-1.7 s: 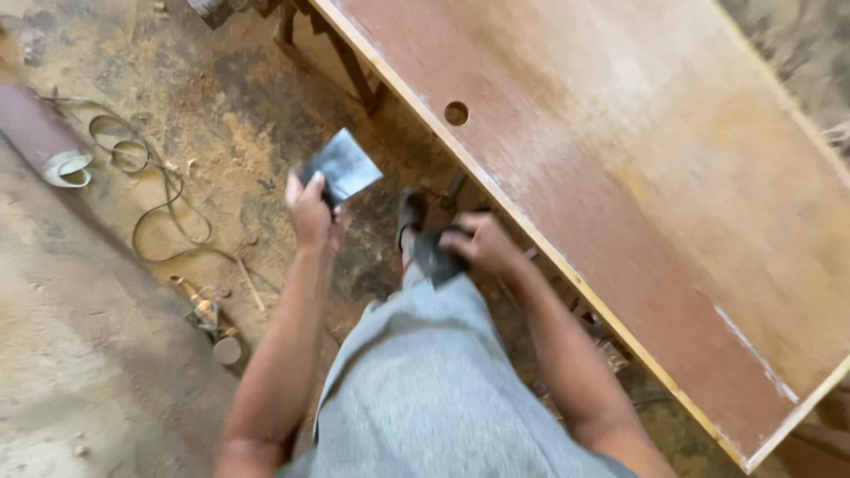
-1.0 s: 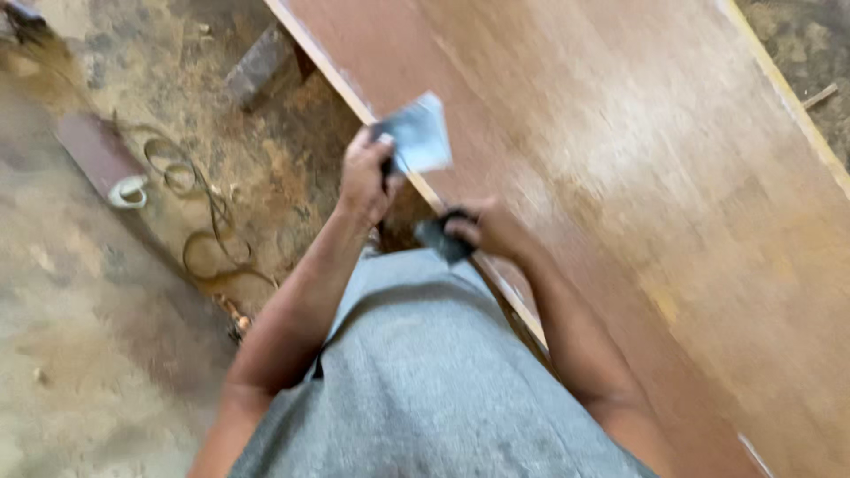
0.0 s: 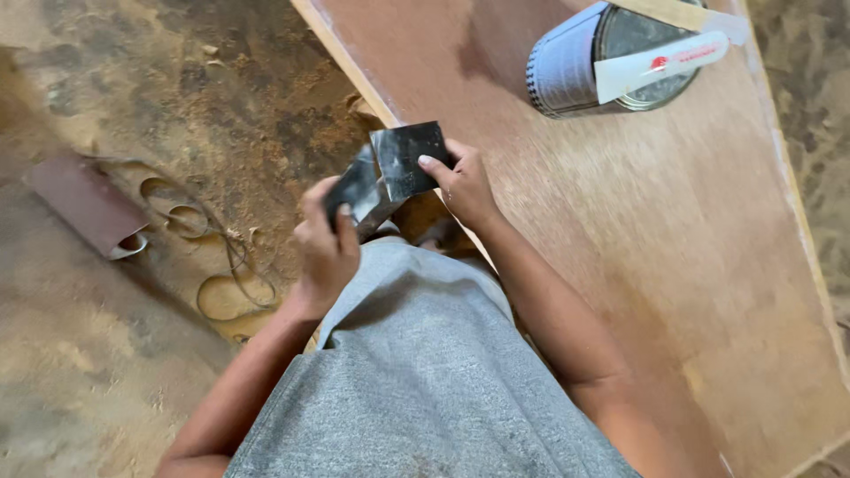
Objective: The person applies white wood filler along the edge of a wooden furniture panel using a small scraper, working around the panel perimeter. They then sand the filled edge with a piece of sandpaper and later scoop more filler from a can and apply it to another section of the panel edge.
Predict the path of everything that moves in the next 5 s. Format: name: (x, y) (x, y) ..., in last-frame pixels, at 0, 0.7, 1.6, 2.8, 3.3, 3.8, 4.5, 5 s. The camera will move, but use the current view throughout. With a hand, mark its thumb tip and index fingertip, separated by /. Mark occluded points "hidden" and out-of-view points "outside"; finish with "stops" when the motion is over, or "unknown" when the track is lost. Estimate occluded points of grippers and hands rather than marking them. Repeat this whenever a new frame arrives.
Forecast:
shiny metal scraper with black grip: (356, 194) (362, 134) (341, 105) (389, 71) (463, 147) (456, 149) stops
dark metal scraper: (410, 159) (419, 130) (422, 131) (478, 185) stops
round metal can lid: (651, 53) (651, 53) (651, 53) (651, 53) (651, 53) (651, 53) (651, 53) (633, 49)
white hardener tube with red logo: (660, 65) (660, 65) (660, 65) (660, 65) (657, 82) (596, 233) stops
flat wooden stirring stick: (677, 13) (677, 13) (677, 13) (677, 13) (677, 13) (681, 35) (651, 228) (588, 248)
left hand: (341, 201)/(331, 178) (353, 156)/(353, 132) (322, 120)/(327, 126) (357, 69)/(365, 63) (443, 125)/(438, 100) (580, 23)/(582, 2) (602, 122)/(653, 30) (593, 77)/outside
right hand: (420, 158)/(413, 152) (423, 138)/(420, 141) (431, 158)/(431, 139) (497, 174)/(497, 184) (638, 63)/(711, 85) (586, 228)/(625, 237) (601, 226)/(585, 224) (547, 237)/(532, 239)

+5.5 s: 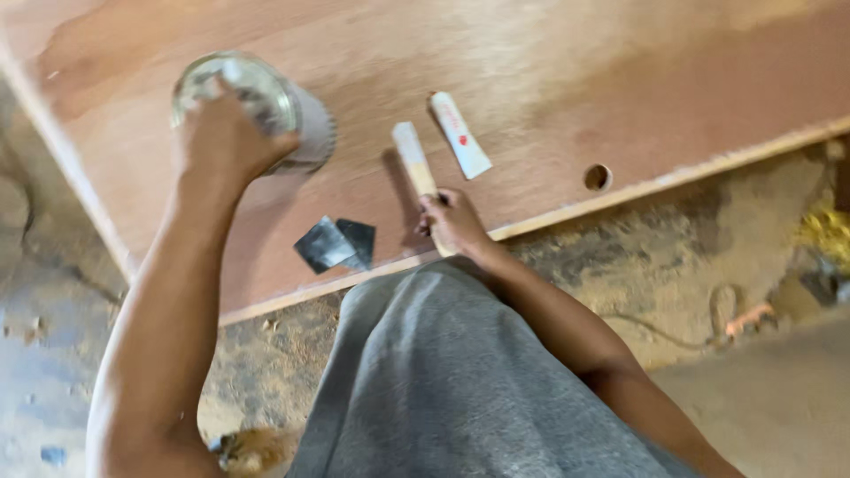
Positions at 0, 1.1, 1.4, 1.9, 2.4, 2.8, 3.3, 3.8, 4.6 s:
shiny metal scraper with black grip: (324, 246) (324, 246) (324, 246) (324, 246) (335, 232) (280, 238) (236, 178) (203, 172) (187, 199)
round metal can lid: (234, 101) (116, 138) (158, 173) (198, 158) stops
flat wooden stirring stick: (422, 183) (440, 177) (413, 146) (249, 108) (245, 135) (250, 118) (258, 41) (222, 140) (185, 108)
left hand: (298, 142)/(208, 68) (39, 171)/(13, 137) (132, 206)/(124, 196) (260, 216)/(231, 201) (326, 249)/(308, 222) (264, 243)/(261, 238) (214, 181)/(227, 179) (177, 171)/(195, 170) (169, 189)/(186, 185)
right hand: (423, 198)/(423, 207) (446, 185)/(446, 197) (449, 168)/(435, 170) (293, 76)/(295, 64) (270, 99)/(270, 87) (281, 84)/(278, 77) (304, 13)/outside (280, 95)/(259, 93) (242, 71)/(228, 70)

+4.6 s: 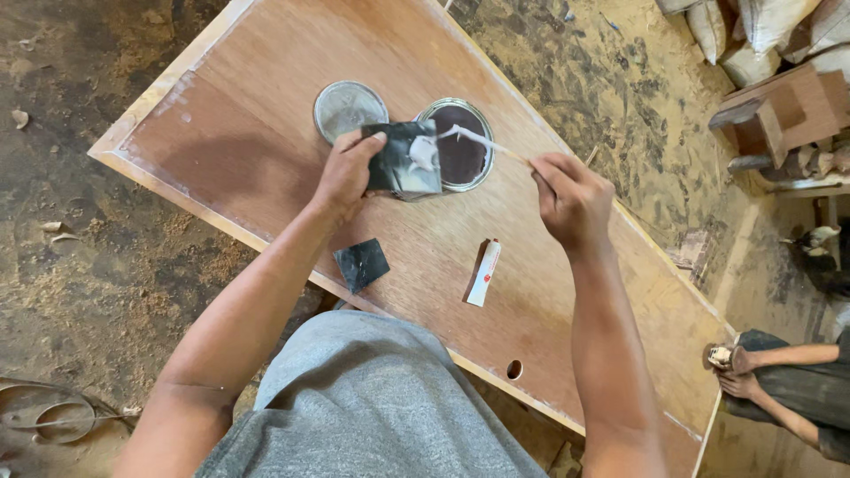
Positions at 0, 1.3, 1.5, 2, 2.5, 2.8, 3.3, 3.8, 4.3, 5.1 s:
shiny metal scraper with black grip: (401, 157) (463, 150) (465, 143) (451, 156) (334, 208) (321, 227) (336, 239) stops
round metal can lid: (349, 113) (349, 113) (349, 113) (349, 113) (349, 113) (349, 113) (347, 126) (459, 135) (457, 152) (459, 161)
flat wooden stirring stick: (494, 146) (540, 149) (531, 159) (529, 183) (533, 226) (482, 267) (471, 312) (460, 302) (458, 311) (466, 308)
left hand: (381, 133)/(392, 145) (435, 127)/(443, 134) (436, 124)/(444, 125) (425, 134)/(433, 134) (317, 194)/(322, 184) (302, 206)/(290, 188) (314, 113)/(302, 96) (426, 168)/(439, 162) (438, 206)/(454, 195) (484, 130)/(476, 140)
right hand: (534, 172)/(531, 165) (570, 176)/(565, 162) (555, 194)/(546, 176) (573, 218)/(560, 204) (539, 245)/(536, 238) (486, 284)/(480, 280) (472, 325)/(466, 323) (461, 316)/(456, 314) (459, 324)/(452, 322) (465, 318)/(459, 315)

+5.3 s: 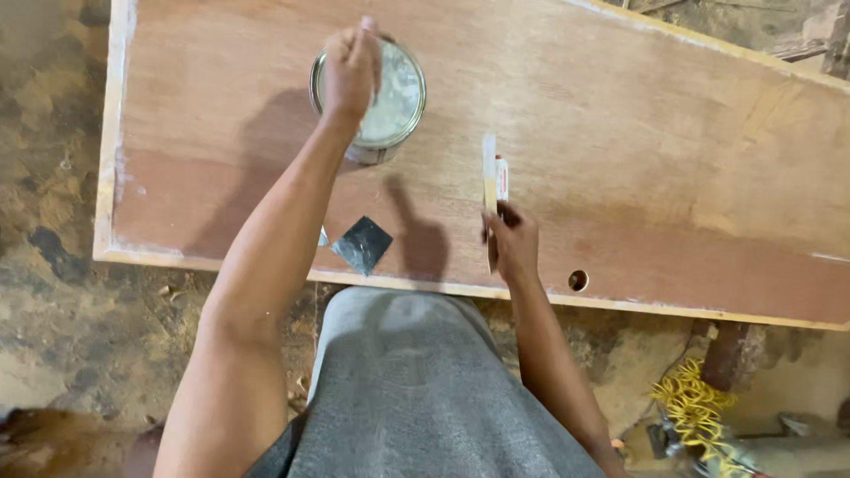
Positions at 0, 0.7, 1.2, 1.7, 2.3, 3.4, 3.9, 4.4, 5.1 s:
shiny metal scraper with black grip: (323, 238) (302, 226) (298, 228) stops
dark metal scraper: (361, 246) (361, 246) (358, 251) (566, 296) (601, 349) (640, 353) (673, 353) stops
white hardener tube with red logo: (502, 181) (502, 181) (502, 181) (502, 181) (495, 199) (562, 312) (542, 334) (540, 327) (539, 324)
flat wooden stirring stick: (490, 197) (390, 125) stops
left hand: (365, 19)/(370, 63) (280, 237)/(272, 208) (301, 249)/(289, 223) (386, 247)/(389, 220) (493, 198)/(477, 178) (554, 329)/(558, 300) (536, 354)/(551, 318) (535, 340)/(547, 315) (527, 325)/(545, 316)
right hand: (484, 214)/(484, 209) (486, 164)/(489, 166) (358, 258)/(378, 221) (553, 296)/(556, 295) (581, 353)/(586, 350) (621, 331)/(626, 323) (627, 330)/(637, 320) (624, 329)/(637, 319) (620, 330)/(632, 323)

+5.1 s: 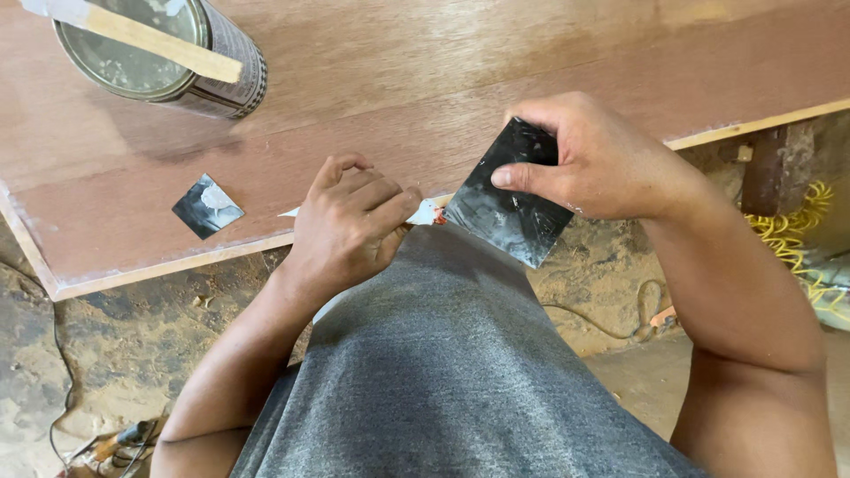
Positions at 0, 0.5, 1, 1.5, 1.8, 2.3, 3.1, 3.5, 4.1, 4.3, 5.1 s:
shiny metal scraper with black grip: (207, 206) (207, 206) (207, 206) (207, 206) (207, 206) (207, 206) (222, 205) (224, 212) (524, 228) (610, 258) (731, 300)
dark metal scraper: (514, 193) (522, 194) (505, 189) (482, 180) (464, 184) (464, 195) (456, 210) (471, 224) (613, 283) (718, 309) (829, 342)
white hardener tube with red logo: (420, 211) (419, 219) (413, 204) (354, 177) (185, 22) outside (116, 88) (116, 88) hidden hidden hidden
left hand: (407, 217)/(415, 200) (406, 212)/(414, 206) (398, 208)/(404, 188) (362, 186)/(344, 169) (199, 39)/(167, 17) outside (219, 231)/(189, 192) (216, 231)/(199, 202) (495, 211)/(509, 211) (599, 245)/(612, 245) (739, 281)/(742, 286)
right hand: (496, 185)/(513, 171) (499, 188)/(524, 166) (493, 174)/(504, 165) (477, 150)/(475, 146) (453, 152)/(449, 147) (457, 167)/(453, 161) (448, 188)/(437, 185) (472, 216)/(461, 199) (622, 295)/(620, 270) (710, 330)/(703, 307) (825, 365)/(821, 345)

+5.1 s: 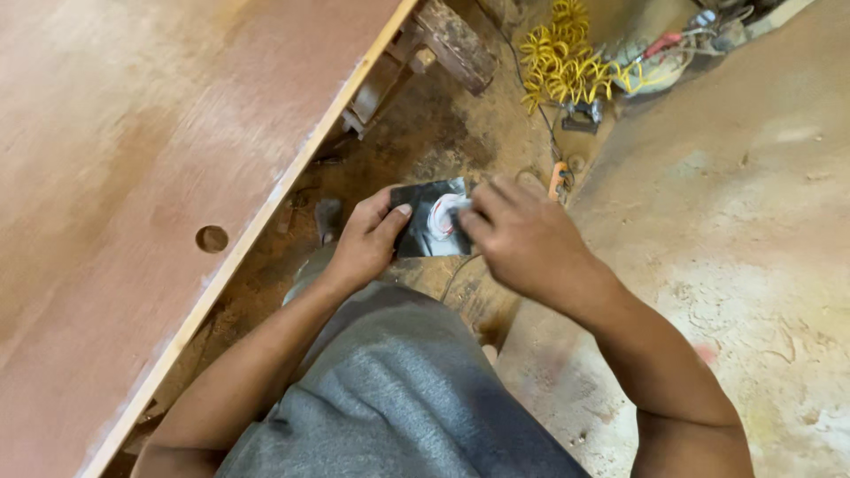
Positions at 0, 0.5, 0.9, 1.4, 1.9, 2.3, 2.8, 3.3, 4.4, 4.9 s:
shiny metal scraper with black grip: (430, 219) (503, 100) (548, 26) outside outside outside outside outside outside outside
dark metal scraper: (464, 219) (538, 55) outside outside outside outside outside outside outside outside
left hand: (406, 207)/(420, 204) (484, 64)/(500, 61) outside outside outside outside outside outside outside outside
right hand: (475, 242)/(463, 225) (557, 53)/(545, 44) outside outside outside outside outside outside outside outside

